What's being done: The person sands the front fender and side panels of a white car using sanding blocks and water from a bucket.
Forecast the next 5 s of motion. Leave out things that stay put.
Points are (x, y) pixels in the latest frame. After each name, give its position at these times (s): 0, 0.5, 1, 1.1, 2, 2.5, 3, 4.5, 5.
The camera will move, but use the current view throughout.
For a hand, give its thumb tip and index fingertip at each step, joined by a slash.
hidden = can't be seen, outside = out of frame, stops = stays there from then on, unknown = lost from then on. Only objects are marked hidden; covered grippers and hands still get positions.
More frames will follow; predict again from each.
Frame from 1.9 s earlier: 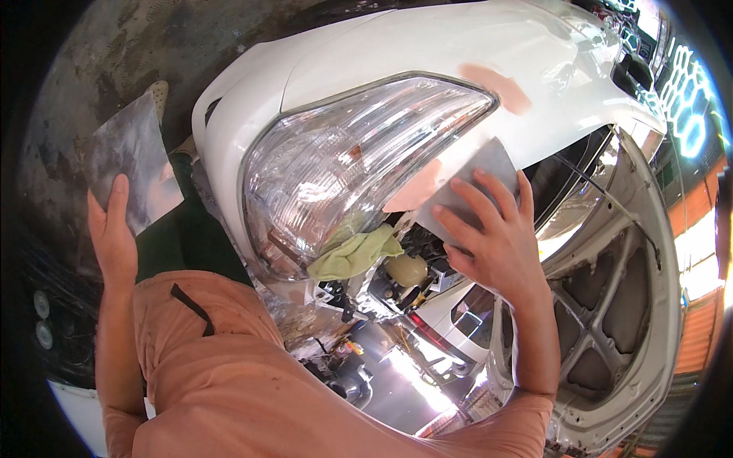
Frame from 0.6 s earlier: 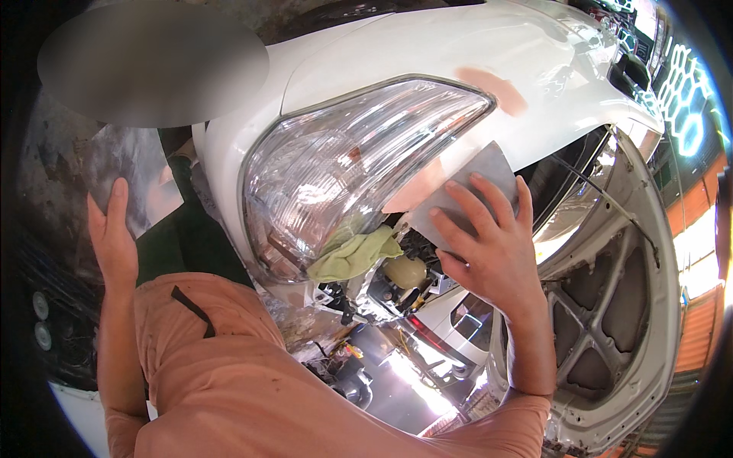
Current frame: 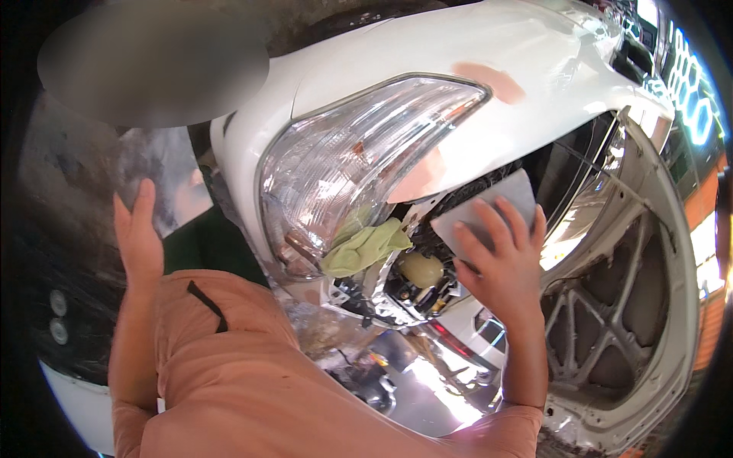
dark metal putty plate: (165, 177) (163, 195) hidden hidden hidden hidden hidden hidden (50, 198)
light gray putty spreader: (486, 218) (430, 355) hidden hidden hidden hidden hidden (199, 58) (156, 177)
left hand: (141, 182)/(140, 170) (122, 222)/(136, 161) unknown
right hand: (468, 265)/(466, 232) (454, 382)/(451, 336) unknown

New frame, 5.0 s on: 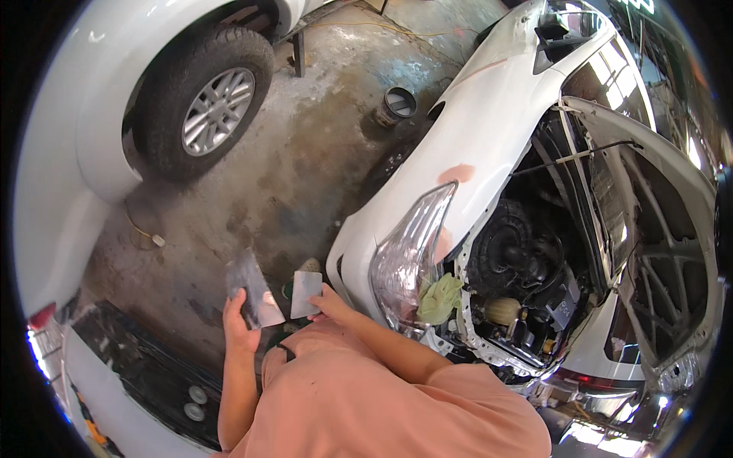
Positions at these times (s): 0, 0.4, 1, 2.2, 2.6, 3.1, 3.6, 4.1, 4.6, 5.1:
dark metal putty plate: (252, 291) (281, 368) (308, 376) (306, 370) (306, 373) (313, 377) (274, 373) (189, 339) (146, 209) (212, 114)
light gray putty spreader: (306, 294) (323, 331) (338, 344) (330, 333) (330, 334) (335, 337) (305, 329) (221, 322) (180, 256) (232, 176)
left hand: (238, 291)/(242, 283) (274, 369)/(278, 364) (302, 376)/(308, 374) (300, 371)/(305, 369) (301, 374)/(306, 373) (305, 376)/(310, 373) (266, 380)/(265, 370) (178, 345)/(177, 327) (136, 215)/(141, 203) (196, 101)/(210, 100)
right hand: (310, 295)/(308, 294) (321, 338)/(334, 347) (335, 352)/(344, 347) (327, 338)/(337, 336) (329, 339)/(336, 338) (333, 343)/(341, 339) (305, 343)/(310, 332) (248, 322)/(211, 320) (207, 267)/(169, 265) (233, 212)/(209, 164)

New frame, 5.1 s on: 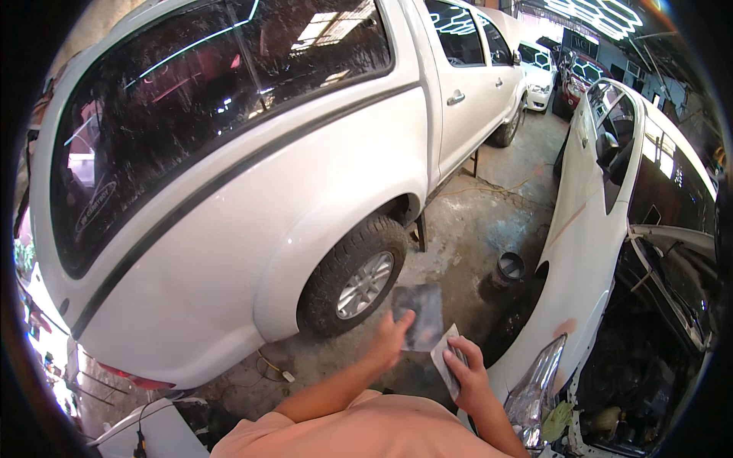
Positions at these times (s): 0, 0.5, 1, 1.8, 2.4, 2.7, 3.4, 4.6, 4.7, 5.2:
dark metal putty plate: (417, 317) (390, 305) (363, 305) (392, 298) (399, 273) (408, 277) (414, 284) (392, 277) (389, 278) (414, 290)
light gray putty spreader: (449, 361) (421, 337) (421, 314) (445, 338) (470, 323) (467, 297) (420, 313) (381, 338) (380, 337) (401, 342)
left hand: (408, 309)/(411, 306) (386, 299)/(390, 297) (357, 296)/(365, 293) (387, 292)/(390, 285) (393, 270)/(391, 256) (400, 266)/(405, 260) (405, 270)/(412, 263) (394, 244)/(406, 270) (388, 245)/(404, 269) (408, 264)/(412, 271)
right hand: (442, 379)/(442, 356) (414, 352)/(414, 330) (422, 320)/(438, 302) (448, 330)/(457, 316) (480, 331)/(488, 317) (475, 296)/(498, 271) (428, 323)/(442, 294) (391, 334)/(404, 331) (390, 334)/(405, 329) (409, 342)/(428, 332)

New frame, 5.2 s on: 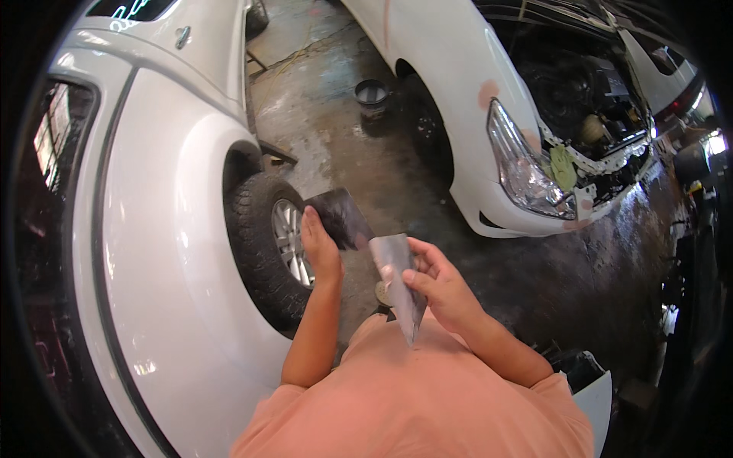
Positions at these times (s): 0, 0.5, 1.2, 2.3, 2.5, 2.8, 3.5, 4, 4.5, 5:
dark metal putty plate: (339, 220) (431, 236) (624, 304) (679, 251) (680, 226) (686, 234) (694, 241) (675, 233) (663, 246) (603, 289)
light gray putty spreader: (400, 284) (530, 272) (619, 336) (668, 280) (683, 268) (689, 258) (684, 259) (654, 311) (640, 272) (613, 258)
left hand: (305, 211)/(315, 208) (419, 231)/(422, 221) (627, 298)/(624, 292) (682, 243)/(677, 240) (682, 221)/(678, 217) (687, 230)/(685, 227) (695, 238)/(692, 234) (677, 234)/(673, 226) (666, 246)/(660, 241) (603, 294)/(592, 292)
right hand: (407, 278)/(404, 242) (528, 295)/(539, 290) (604, 347)/(621, 335) (671, 285)/(670, 285) (684, 276)/(685, 276) (682, 269)/(692, 257) (687, 263)/(687, 258) (654, 313)/(655, 314) (644, 278)/(644, 275) (618, 266)/(612, 261)

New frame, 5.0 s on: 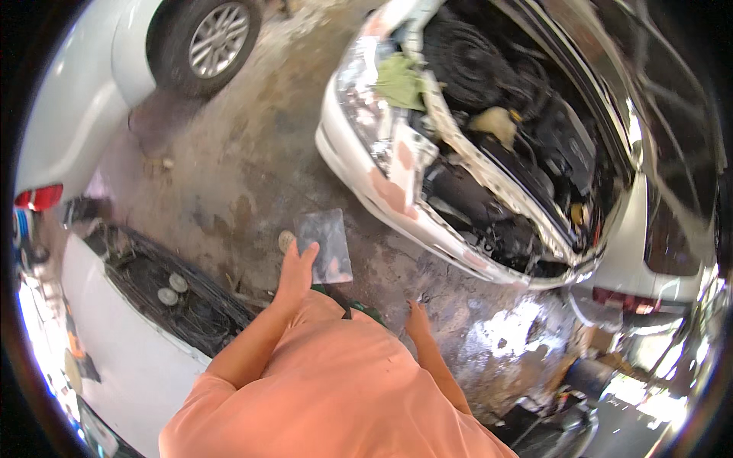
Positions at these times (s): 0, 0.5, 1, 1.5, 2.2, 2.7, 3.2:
dark metal putty plate: (324, 246) (233, 246) (238, 254) (224, 243) (183, 147) (200, 5) outside
light gray putty spreader: (412, 300) (318, 248) (342, 239) (391, 212) (321, 163) outside (248, 6)
left hand: (313, 242)/(310, 232) (220, 245)/(225, 250) (226, 252)/(230, 259) (211, 243)/(217, 249) (173, 148)/(176, 152) (191, 5)/(196, 5) outside
right hand: (411, 314)/(408, 301) (325, 258)/(322, 247) (344, 241)/(346, 237) (398, 212)/(400, 208) (326, 168)/(329, 161) outside (254, 16)/(243, 1)

